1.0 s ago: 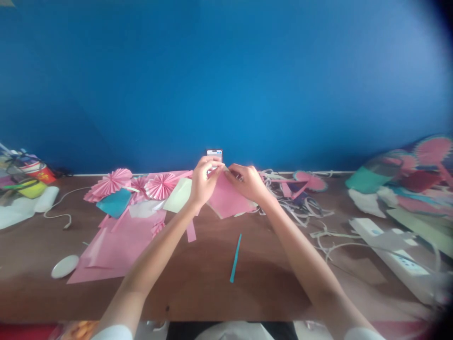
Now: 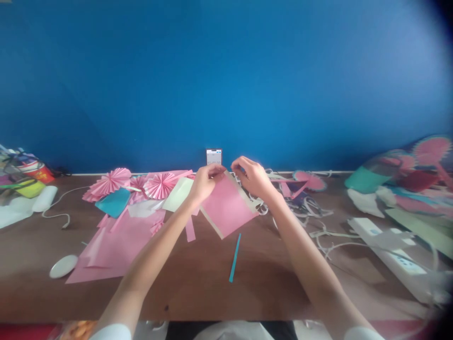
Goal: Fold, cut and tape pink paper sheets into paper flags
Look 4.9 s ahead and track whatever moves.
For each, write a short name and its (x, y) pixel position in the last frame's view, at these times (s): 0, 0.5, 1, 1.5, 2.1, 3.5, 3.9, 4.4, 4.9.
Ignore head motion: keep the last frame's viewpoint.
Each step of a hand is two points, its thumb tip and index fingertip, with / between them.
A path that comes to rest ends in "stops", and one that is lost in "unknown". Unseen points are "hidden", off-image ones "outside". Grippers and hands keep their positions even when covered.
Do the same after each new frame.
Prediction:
pink paper sheet with pale green edges: (228, 205) (231, 209) (229, 208) (227, 209) (227, 201) (230, 194) stops
left hand: (227, 174)/(228, 171) (228, 175)/(231, 171) (226, 174)/(227, 171) (225, 174)/(225, 169) (223, 170)/(222, 168) (222, 167)/(219, 164) (223, 169)/(220, 168) stops

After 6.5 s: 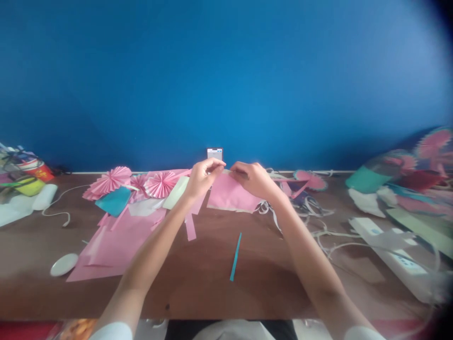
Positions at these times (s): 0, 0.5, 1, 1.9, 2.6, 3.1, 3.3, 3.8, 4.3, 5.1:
pink paper sheet with pale green edges: (234, 193) (223, 181) (225, 185) (229, 184) (227, 198) (240, 196) (240, 192) (205, 182) (199, 183) (202, 164)
left hand: (223, 167)/(225, 166) (197, 154)/(198, 153) (211, 169)/(208, 176) (208, 169)/(211, 173) (228, 171)/(219, 182) (231, 182)/(225, 187) (230, 179)/(229, 174) (202, 163)/(200, 159) (195, 161)/(197, 158) (197, 162)/(193, 147)
right hand: (235, 174)/(231, 176) (243, 164)/(244, 165) (242, 162)/(240, 166) (247, 159)/(247, 162) (233, 166)/(231, 166) (235, 167)/(234, 168) (241, 162)/(237, 160) (248, 186)/(243, 186) (246, 188)/(241, 185) (253, 174)/(243, 173)

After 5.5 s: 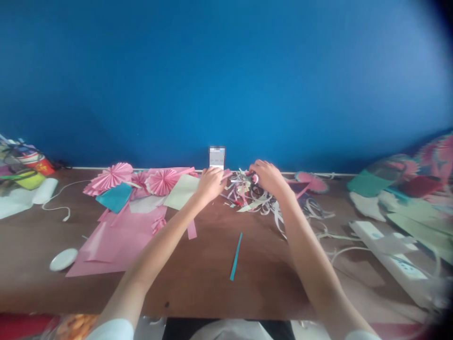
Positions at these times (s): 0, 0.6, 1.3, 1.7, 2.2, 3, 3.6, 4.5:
pink paper sheet with pale green edges: (205, 184) (206, 219) stops
black-handled scissors: hidden (258, 172) (258, 171) (262, 170) (265, 160) (246, 181) (246, 179) (267, 176)
left hand: (224, 178)/(226, 176) (233, 192)/(232, 186) (244, 182)/(243, 184) (237, 178)/(237, 182) (236, 177)/(234, 176) (228, 168)/(231, 173) (228, 169)/(226, 178) (208, 155)/(205, 166)
right hand: (263, 176)/(252, 174) (265, 173)/(255, 171) (265, 173)/(254, 172) (269, 171)/(257, 169) (263, 168)/(258, 165) (239, 178)/(236, 186) (239, 179)/(239, 189) (257, 177)/(257, 185)

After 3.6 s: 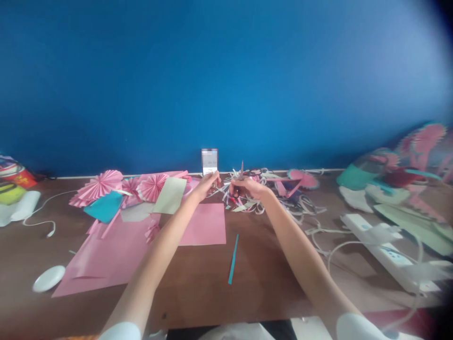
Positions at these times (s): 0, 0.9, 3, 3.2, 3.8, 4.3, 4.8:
black-handled scissors: (239, 181) (259, 177) (240, 181) (244, 175) (260, 166) stops
left hand: (219, 172)/(219, 181) (199, 159)/(196, 170) (217, 164)/(216, 175) (218, 166)/(217, 176) (211, 167)/(213, 171) (222, 173)/(224, 171) (225, 198)/(228, 193)
right hand: (231, 181)/(232, 192) (249, 178)/(250, 186) (232, 176)/(231, 189) (238, 170)/(239, 181) (253, 160)/(252, 173) (247, 169)/(249, 182) (248, 169)/(246, 178)

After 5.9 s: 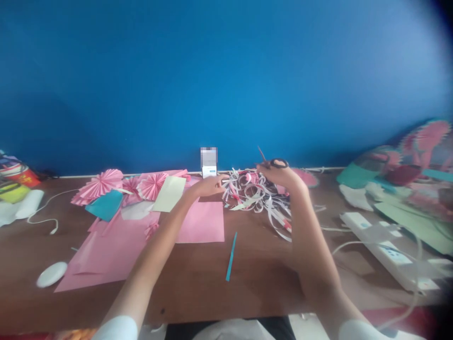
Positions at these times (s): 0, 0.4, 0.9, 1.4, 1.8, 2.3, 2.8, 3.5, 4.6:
pink paper sheet with pale green edges: (199, 222) (199, 222) (199, 222) (199, 222) (199, 222) (194, 213) (176, 183) (196, 178) (208, 184)
black-handled scissors: (270, 164) (252, 161) (233, 158) (231, 158) (247, 146) (256, 141) (230, 161) (227, 166) (229, 166)
left hand: (228, 190)/(231, 181) (240, 182)/(239, 190) (229, 167)/(228, 177) (225, 166)/(222, 172) (216, 199)/(210, 195) (210, 200)/(208, 198) (197, 151)/(201, 162) (177, 145)/(188, 143) (196, 152)/(198, 154)
right hand: (257, 166)/(258, 172) (236, 155)/(231, 167) (239, 166)/(230, 159) (231, 171)/(225, 155) (241, 155)/(239, 147) (250, 151)/(249, 144) (220, 177)/(226, 164) (222, 178)/(225, 169) (227, 180)/(227, 170)

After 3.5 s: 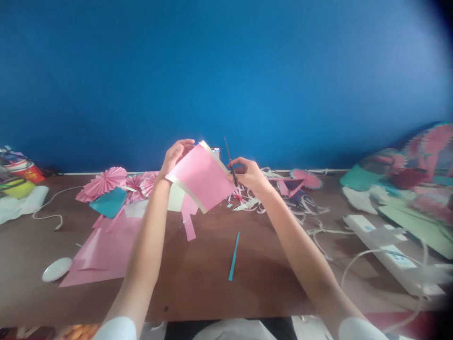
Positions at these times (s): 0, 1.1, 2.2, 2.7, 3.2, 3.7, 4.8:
pink paper sheet with pale green edges: (201, 177) (212, 184) (220, 188) (219, 186) (218, 177) (220, 181) (201, 198)
black-handled scissors: (231, 165) (233, 165) (238, 166) (245, 161) (249, 157) (250, 154) (243, 171)
left hand: (182, 143)/(193, 143) (201, 151)/(202, 153) (207, 160)/(209, 166) (207, 154)/(205, 168) (201, 152)/(203, 159) (200, 157)/(207, 154) (218, 177)/(216, 180)
right hand: (227, 178)/(229, 168) (232, 179)/(231, 170) (238, 181)/(236, 172) (240, 175)/(241, 166) (244, 169)/(245, 160) (244, 167)/(247, 157) (255, 181)/(243, 174)

